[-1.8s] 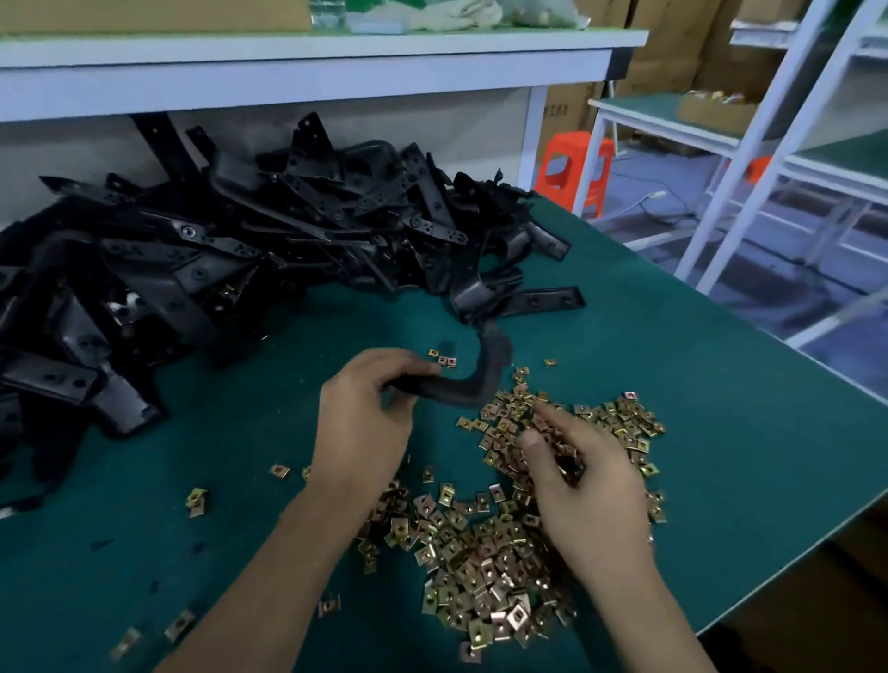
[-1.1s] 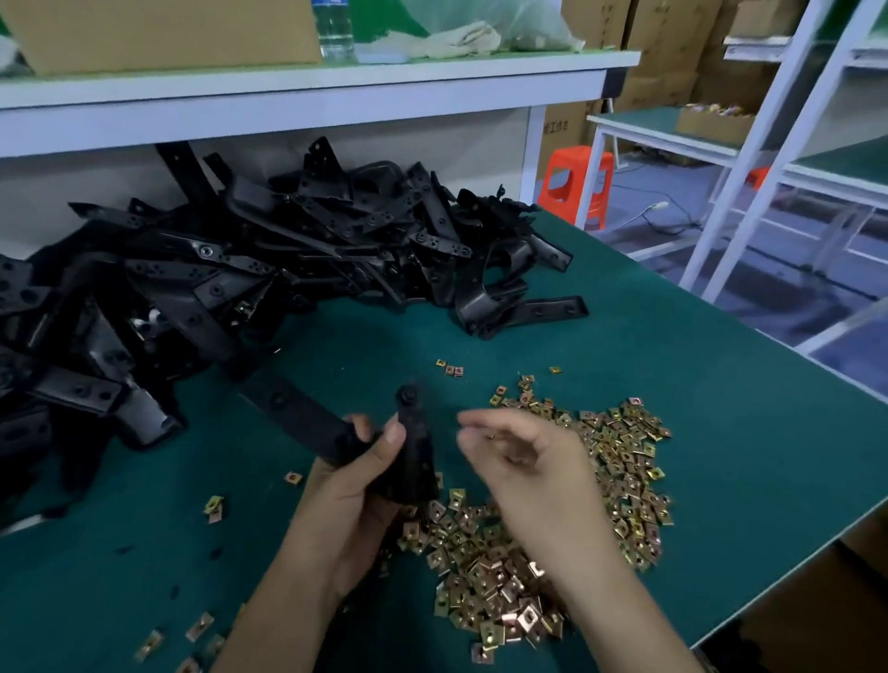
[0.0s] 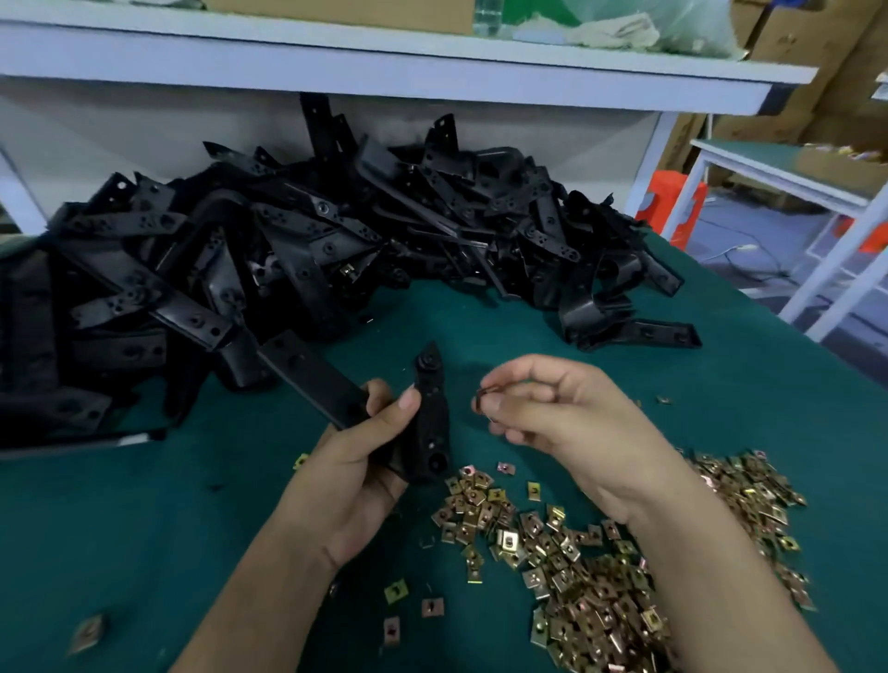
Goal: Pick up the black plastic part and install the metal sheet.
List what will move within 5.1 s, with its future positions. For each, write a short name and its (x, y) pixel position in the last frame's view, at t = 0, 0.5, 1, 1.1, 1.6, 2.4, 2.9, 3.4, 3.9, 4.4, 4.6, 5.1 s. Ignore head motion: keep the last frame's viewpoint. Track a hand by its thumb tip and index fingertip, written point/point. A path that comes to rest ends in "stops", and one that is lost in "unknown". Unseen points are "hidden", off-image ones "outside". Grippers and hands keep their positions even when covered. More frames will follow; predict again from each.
black plastic angled bracket: (372, 420) (346, 415) (348, 415) (347, 415) (349, 418) (345, 416) (353, 419) (345, 415) (364, 429) (338, 420) (334, 419) (325, 414)
small brass metal clip: (484, 398) (434, 393) (435, 397) (432, 395) (429, 389) (441, 397) (428, 390) (438, 387) (429, 422) (401, 387) (396, 382) (385, 376)
left hand: (422, 399)/(375, 417) (394, 387)/(355, 408) (393, 390)/(356, 409) (393, 390)/(357, 410) (397, 392)/(360, 412) (389, 388)/(352, 408) (403, 398)/(366, 413) (394, 397)/(353, 409) (420, 428)/(377, 428) (386, 391)/(362, 395) (379, 389)/(357, 387) (369, 381)/(351, 388)
right hand: (482, 407)/(479, 391) (441, 403)/(428, 382) (443, 397)/(421, 380) (444, 394)/(422, 382) (439, 391)/(422, 379) (443, 392)/(430, 380) (440, 398)/(432, 384) (445, 394)/(435, 382) (438, 431)/(435, 399) (441, 410)/(426, 392) (438, 406)/(421, 399) (436, 419)/(411, 403)

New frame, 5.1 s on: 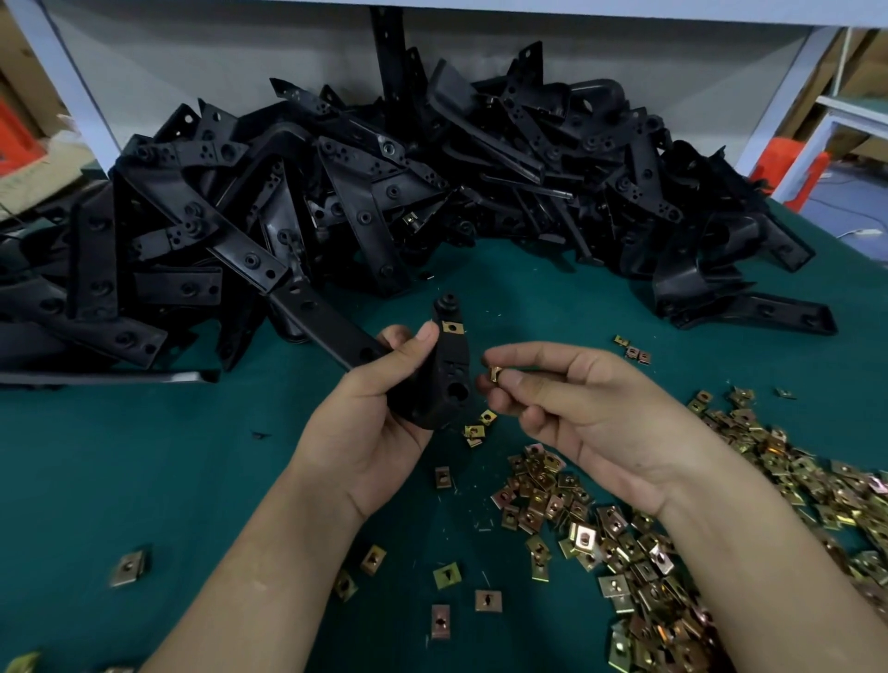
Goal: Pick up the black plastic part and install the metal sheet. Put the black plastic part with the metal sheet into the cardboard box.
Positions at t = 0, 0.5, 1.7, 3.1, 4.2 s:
black plastic angled bracket: (382, 365) (392, 368) (405, 373) (792, 463) hidden
small brass metal clip: (452, 327) (465, 328) (487, 346) outside hidden
small brass metal clip: (495, 375) (489, 372) (484, 401) outside hidden
left hand: (435, 332)/(413, 339) (444, 338)/(416, 353) (462, 357)/(420, 377) (714, 409)/(662, 299) outside
right hand: (512, 384)/(481, 363) (496, 383)/(479, 373) (496, 415)/(486, 368) outside unknown

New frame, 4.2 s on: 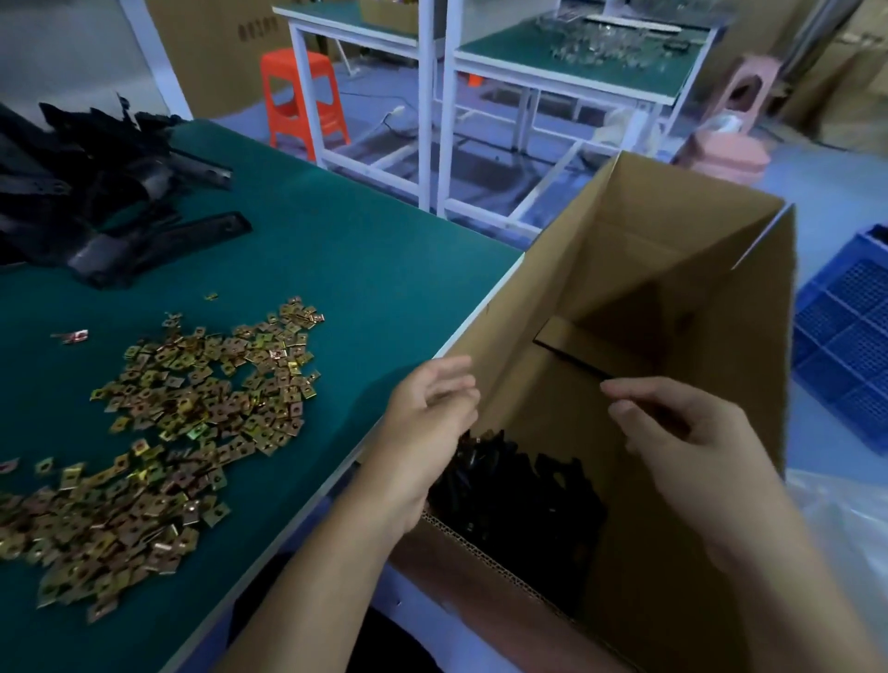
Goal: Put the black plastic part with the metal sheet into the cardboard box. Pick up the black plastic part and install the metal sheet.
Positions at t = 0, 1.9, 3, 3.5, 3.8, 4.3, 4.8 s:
right hand: (619, 393)/(603, 382) outside outside outside outside outside outside

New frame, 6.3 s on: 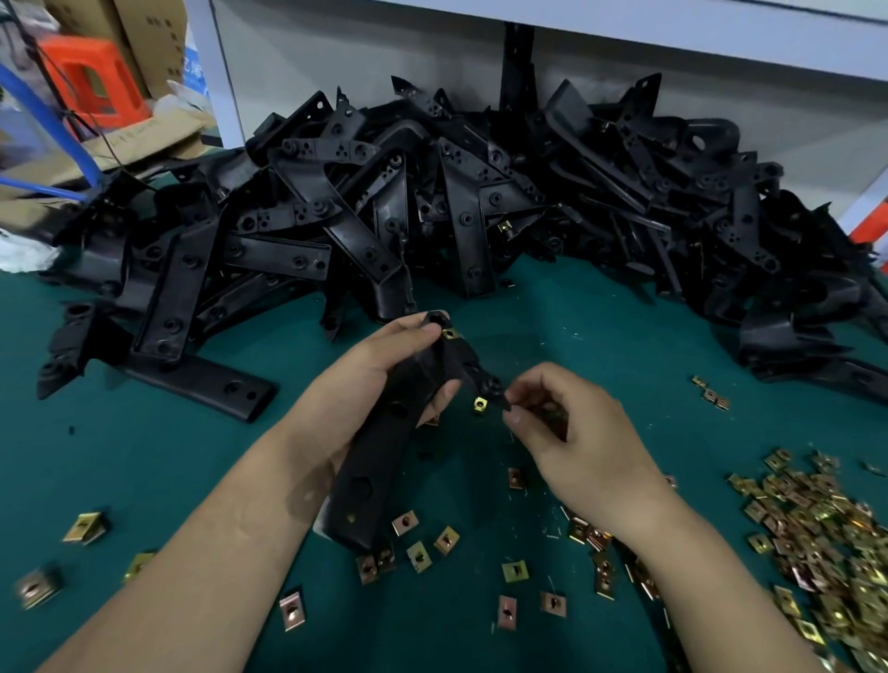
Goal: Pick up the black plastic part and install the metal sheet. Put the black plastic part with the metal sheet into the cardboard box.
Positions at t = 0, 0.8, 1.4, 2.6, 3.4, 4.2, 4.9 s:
black plastic angled bracket: (402, 405) (409, 418) (414, 425) (397, 379) outside hidden hidden
small brass metal clip: (451, 334) (472, 339) (478, 347) (426, 293) outside hidden hidden
small copper-colored metal clip: (508, 407) (515, 383) (510, 398) (466, 329) outside hidden hidden
left hand: (443, 329)/(449, 320) (474, 368)/(481, 316) (494, 403)/(488, 325) (431, 314)/(424, 265) outside unknown
right hand: (505, 412)/(503, 408) (531, 403)/(512, 368) (516, 385)/(513, 418) (471, 366)/(462, 335) outside unknown

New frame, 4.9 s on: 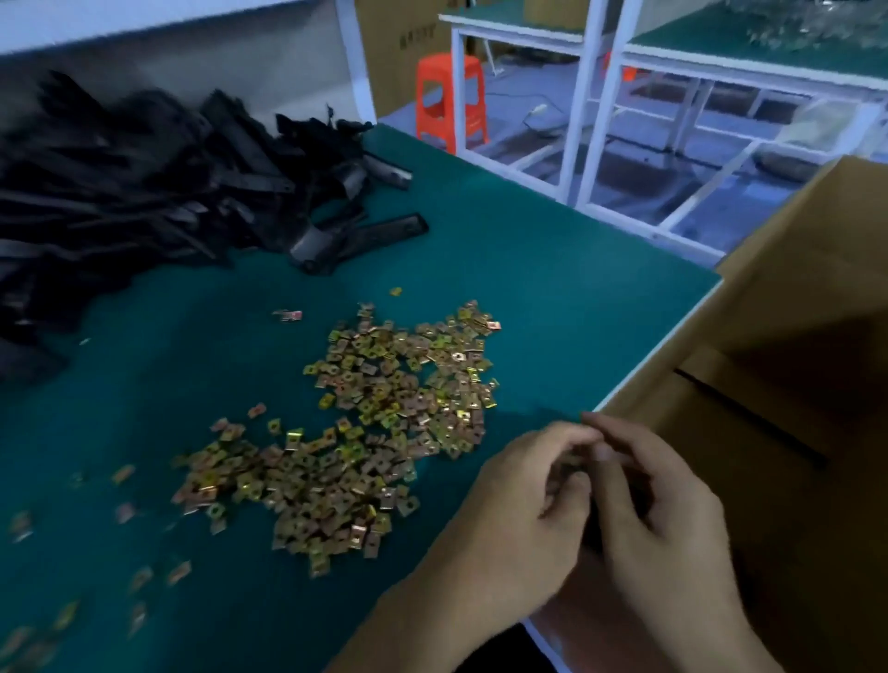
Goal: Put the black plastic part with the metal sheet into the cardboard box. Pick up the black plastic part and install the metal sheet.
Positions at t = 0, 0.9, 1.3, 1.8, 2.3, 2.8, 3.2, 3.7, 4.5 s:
small brass metal clip: hidden hidden hidden hidden hidden (264, 490) (145, 427) (94, 428) (55, 436)
left hand: (587, 463)/(613, 425) outside outside outside outside outside outside outside outside
right hand: (598, 445)/(574, 414) outside outside outside (196, 511)/(212, 395) (270, 495)/(258, 493) (149, 437)/(165, 435) (104, 445)/(119, 432) (66, 453)/(65, 440)

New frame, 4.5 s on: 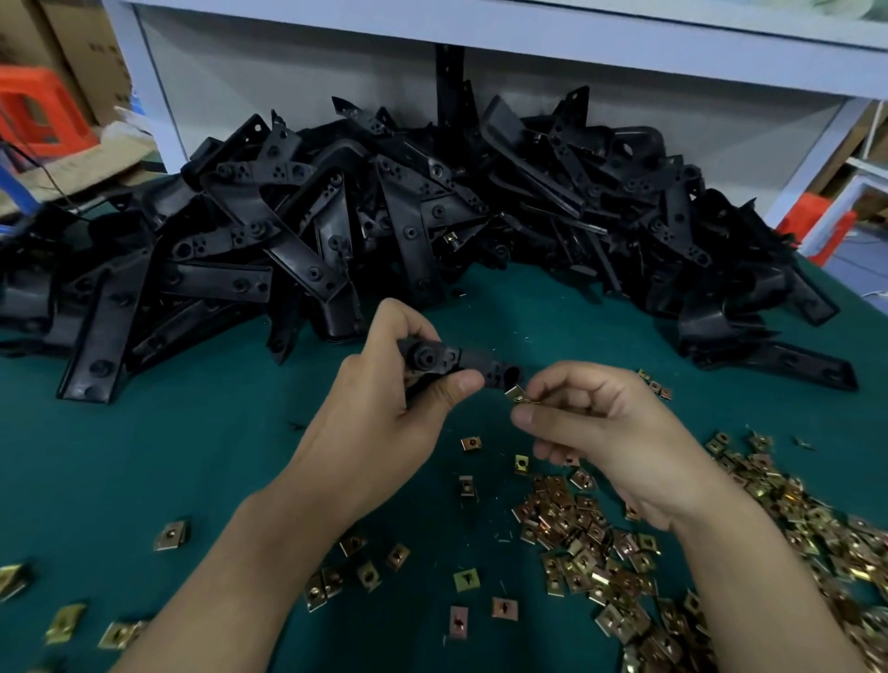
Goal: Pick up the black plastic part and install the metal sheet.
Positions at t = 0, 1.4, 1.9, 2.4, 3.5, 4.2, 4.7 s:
black plastic angled bracket: (444, 377) (433, 393) (432, 425) (444, 430) (450, 420) (450, 410) (422, 427)
small brass metal clip: (518, 395) hidden (537, 375) (502, 411) hidden (491, 414) (486, 385)
left hand: (477, 376)/(431, 357) (489, 386)/(480, 381) (484, 434)/(465, 393) (486, 460)/(471, 417) (493, 454)/(467, 411) (477, 421)/(455, 387) (453, 384)/(439, 378)
right hand: (520, 419)/(519, 404) (498, 405)/(482, 361) (538, 395)/(520, 374) (514, 428)/(490, 409) (487, 443)/(486, 432) (513, 413)/(485, 389) (531, 400)/(514, 376)

